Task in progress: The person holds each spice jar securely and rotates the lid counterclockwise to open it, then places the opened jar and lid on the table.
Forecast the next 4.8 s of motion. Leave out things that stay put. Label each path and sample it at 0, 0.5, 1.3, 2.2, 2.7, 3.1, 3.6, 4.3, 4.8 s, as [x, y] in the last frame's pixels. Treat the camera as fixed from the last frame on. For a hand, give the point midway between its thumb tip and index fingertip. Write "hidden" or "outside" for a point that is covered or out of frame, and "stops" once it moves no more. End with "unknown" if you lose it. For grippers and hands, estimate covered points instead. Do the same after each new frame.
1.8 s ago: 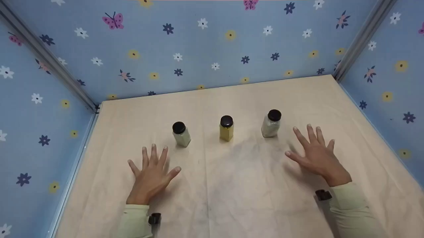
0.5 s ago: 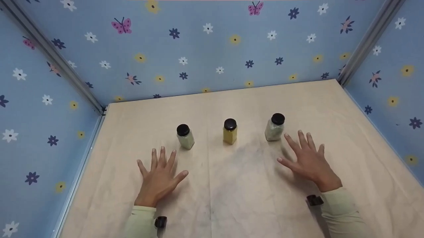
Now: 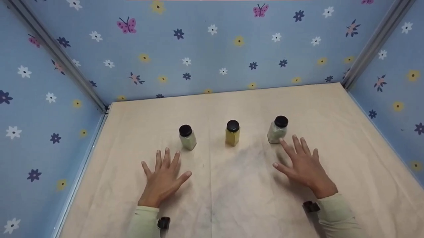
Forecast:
right hand: [273, 149] [264, 150] [248, 149] [232, 145] [221, 144] [222, 146] [222, 147] [215, 145] [202, 142]

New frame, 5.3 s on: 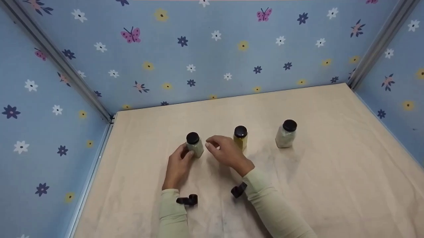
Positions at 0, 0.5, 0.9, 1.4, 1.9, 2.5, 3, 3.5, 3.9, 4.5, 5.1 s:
right hand: [201, 139] [197, 134] [192, 134] [190, 134] [190, 133] [188, 133] [189, 133] [190, 133] stops

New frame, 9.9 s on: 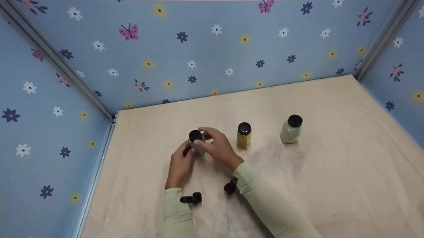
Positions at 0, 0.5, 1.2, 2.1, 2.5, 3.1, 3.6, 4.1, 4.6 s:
black spice jar lid: [195, 136] [195, 136] [195, 136] [195, 135] [195, 134] [200, 131] [204, 131] [209, 135] [213, 139]
right hand: [193, 132] [193, 132] [192, 132] [192, 133] [192, 131] [196, 128] [200, 129] [205, 133] [208, 137]

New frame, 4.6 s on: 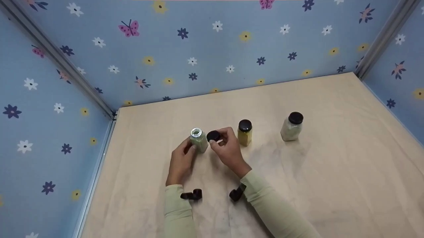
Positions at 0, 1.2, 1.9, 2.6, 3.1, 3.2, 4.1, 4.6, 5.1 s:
black spice jar lid: [213, 136] [214, 143] [211, 146] [212, 149] [212, 153] [212, 155] [206, 164] [205, 166] [204, 169]
right hand: [209, 134] [207, 142] [205, 145] [206, 146] [206, 150] [206, 151] [200, 160] [199, 163] [197, 166]

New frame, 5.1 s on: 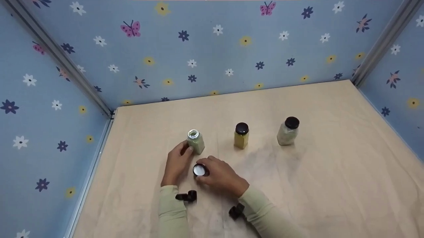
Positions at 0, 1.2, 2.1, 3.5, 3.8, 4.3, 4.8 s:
left hand: [186, 140] [186, 140] [185, 142] [192, 152] [201, 153] [211, 153] [219, 152]
right hand: [193, 168] [191, 171] [194, 170] [231, 156] [237, 154] [244, 150] [245, 150]

